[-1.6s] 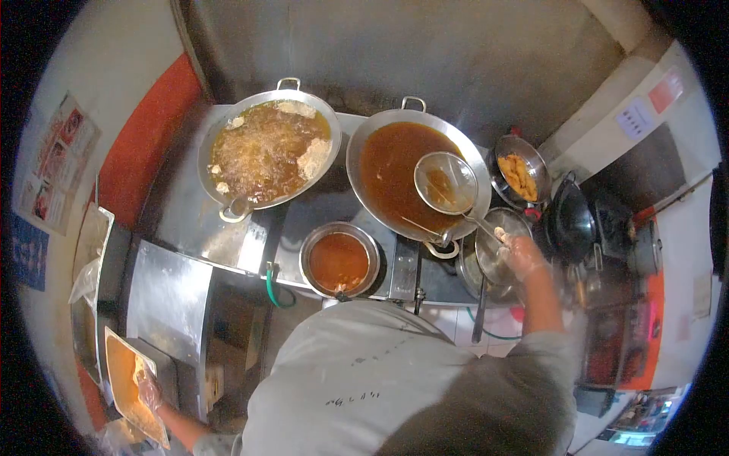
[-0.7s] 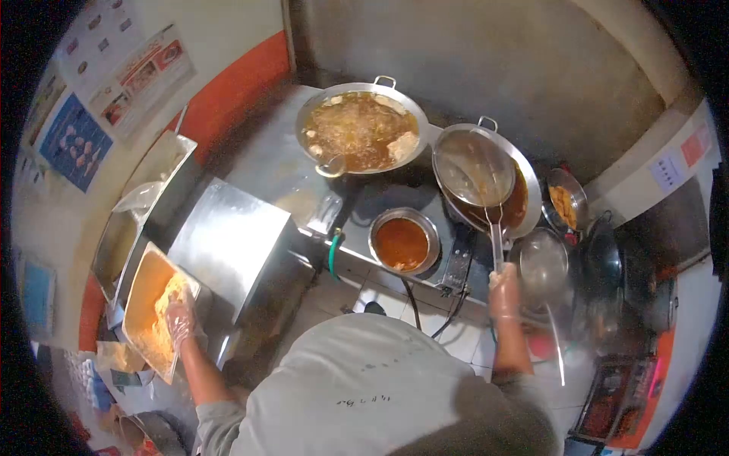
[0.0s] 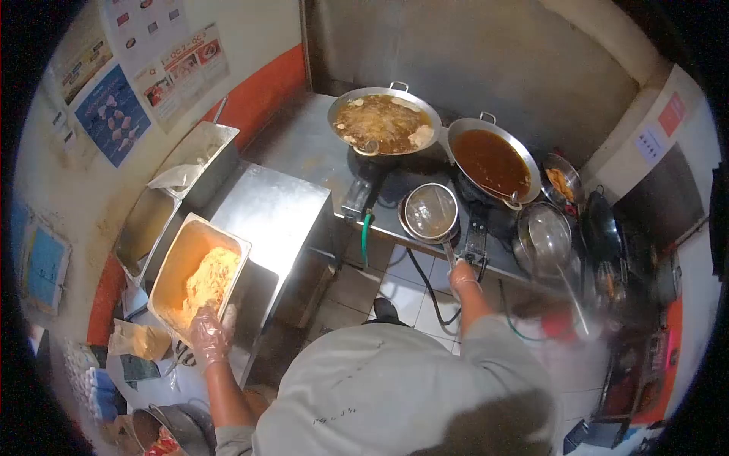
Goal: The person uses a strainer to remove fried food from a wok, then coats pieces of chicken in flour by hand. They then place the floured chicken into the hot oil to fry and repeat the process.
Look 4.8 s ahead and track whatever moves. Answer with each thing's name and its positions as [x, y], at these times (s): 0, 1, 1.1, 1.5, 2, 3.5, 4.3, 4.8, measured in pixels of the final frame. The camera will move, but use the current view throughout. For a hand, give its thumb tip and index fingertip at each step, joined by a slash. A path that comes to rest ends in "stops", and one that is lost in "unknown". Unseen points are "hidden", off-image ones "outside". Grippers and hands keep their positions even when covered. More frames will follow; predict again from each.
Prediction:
wire mesh strainer with long handle: [432, 213] [400, 231] [400, 231] hidden hidden hidden hidden hidden
steel tray of orange flour: [200, 279] [200, 279] [200, 279] [200, 279] [200, 279] [194, 283] [249, 222] [249, 222]
heap of flour-coated chicken pieces: [211, 280] [211, 280] [211, 280] [211, 280] [211, 280] [211, 280] [257, 231] [259, 231]
right hand: [452, 268]/[456, 268] [330, 283]/[326, 267] [276, 293]/[270, 281] [148, 422]/[148, 403] [208, 408]/[216, 388] [234, 274]/[238, 266] [261, 223]/[264, 206] [280, 224]/[264, 215]

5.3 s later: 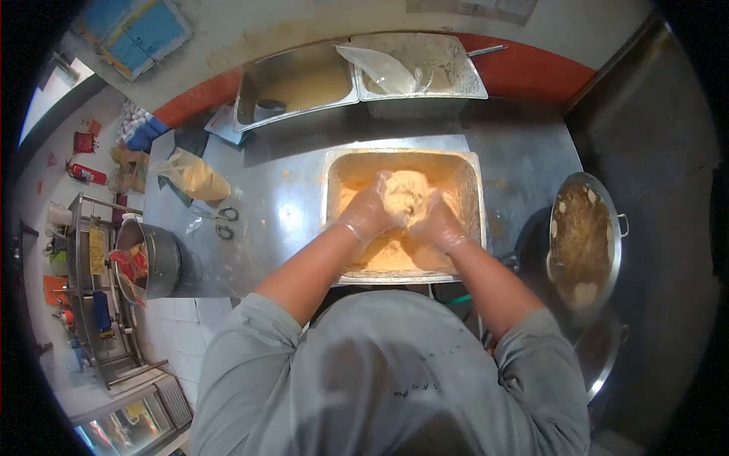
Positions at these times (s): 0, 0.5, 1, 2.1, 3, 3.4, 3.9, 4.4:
heap of flour-coated chicken pieces: [406, 196] [401, 199] [401, 198] [399, 216] [404, 212] [403, 202] [404, 201] [409, 220]
left hand: [407, 218]/[391, 179] [396, 268]/[377, 227] [393, 203]/[364, 172] [384, 215]/[369, 178] [402, 235]/[392, 182] [396, 270]/[374, 239] [395, 225]/[381, 209] [389, 232]/[397, 202]
right hand: [403, 220]/[415, 182] [397, 262]/[389, 241] [419, 221]/[428, 178] [421, 218]/[432, 196] [419, 230]/[410, 200] [425, 268]/[426, 259] [429, 200]/[432, 181] [427, 237]/[424, 236]

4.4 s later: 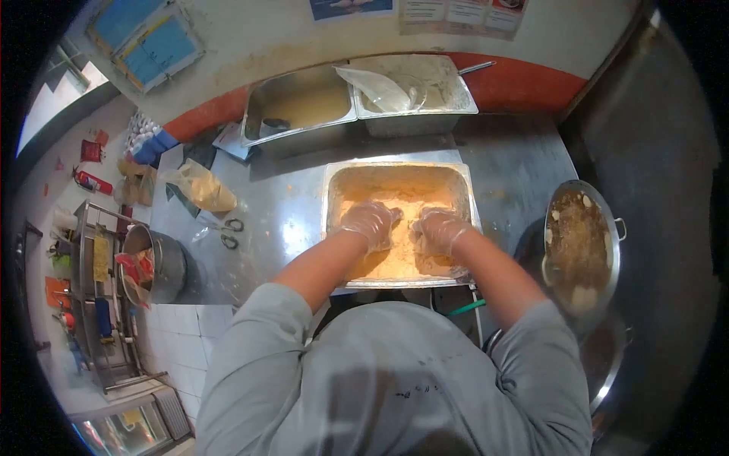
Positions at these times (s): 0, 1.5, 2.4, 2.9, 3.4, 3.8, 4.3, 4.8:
heap of flour-coated chicken pieces: [404, 228] [410, 215] [410, 208] [414, 209] [415, 209] [413, 212] [397, 215] [393, 220]
left hand: [386, 240]/[393, 213] [390, 223]/[390, 215] [402, 216]/[398, 211] [400, 221]/[397, 207] [399, 214]/[397, 212] [391, 224]/[393, 223] [391, 244]/[386, 241] [384, 245]/[382, 229]
right hand: [422, 245]/[419, 244] [428, 207]/[424, 198] [425, 197]/[429, 199] [433, 217]/[436, 215] [415, 231]/[418, 224] [409, 238]/[412, 234] [420, 253]/[423, 252] [392, 230]/[395, 223]

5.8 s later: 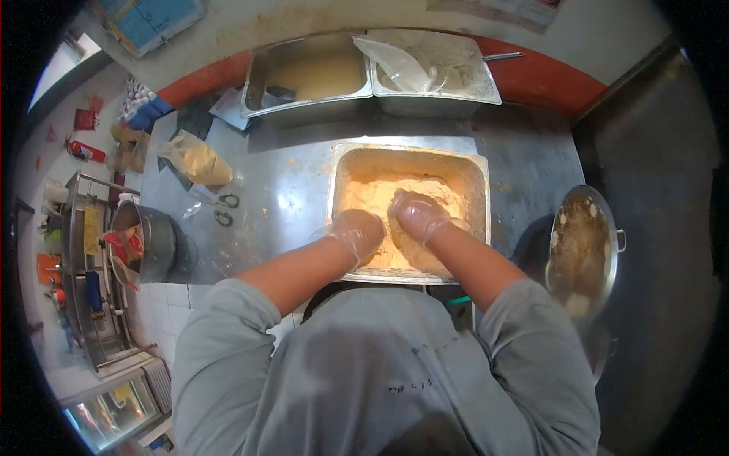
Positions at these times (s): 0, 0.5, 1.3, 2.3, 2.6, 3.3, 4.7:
heap of flour-coated chicken pieces: [387, 214] [403, 228] [403, 221] [401, 209] [407, 223] [409, 219] [403, 211]
left hand: [370, 243]/[367, 237] [391, 246]/[390, 237] [381, 250]/[381, 201] [393, 236]/[401, 187] [379, 252]/[399, 218] [391, 228]/[395, 194] [385, 269]/[385, 254]
right hand: [397, 209]/[400, 209] [422, 237]/[421, 233] [433, 233]/[437, 214] [419, 226]/[415, 199] [434, 264]/[431, 226] [448, 242]/[448, 217] [453, 253]/[460, 246]

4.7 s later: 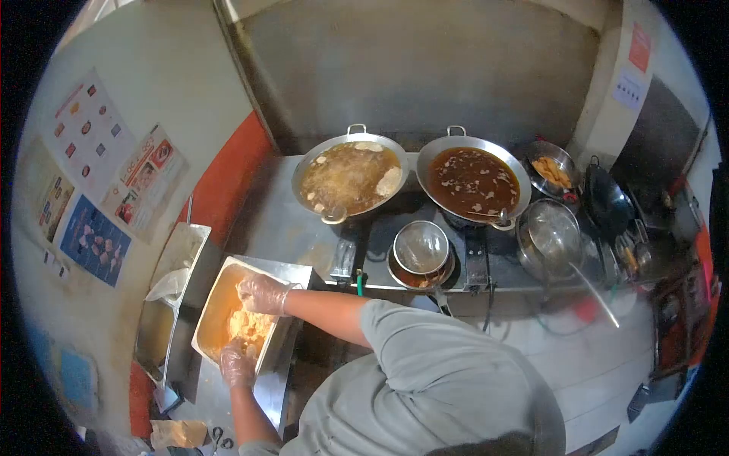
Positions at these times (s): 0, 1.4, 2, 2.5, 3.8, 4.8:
left hand: [252, 350]/[245, 346] [251, 335]/[248, 341] [250, 346]/[243, 343] [244, 351]/[238, 346] stops
right hand: [247, 303]/[245, 298] [462, 121]/[462, 116] [276, 297]/[271, 290] [258, 322]/[258, 315] stops

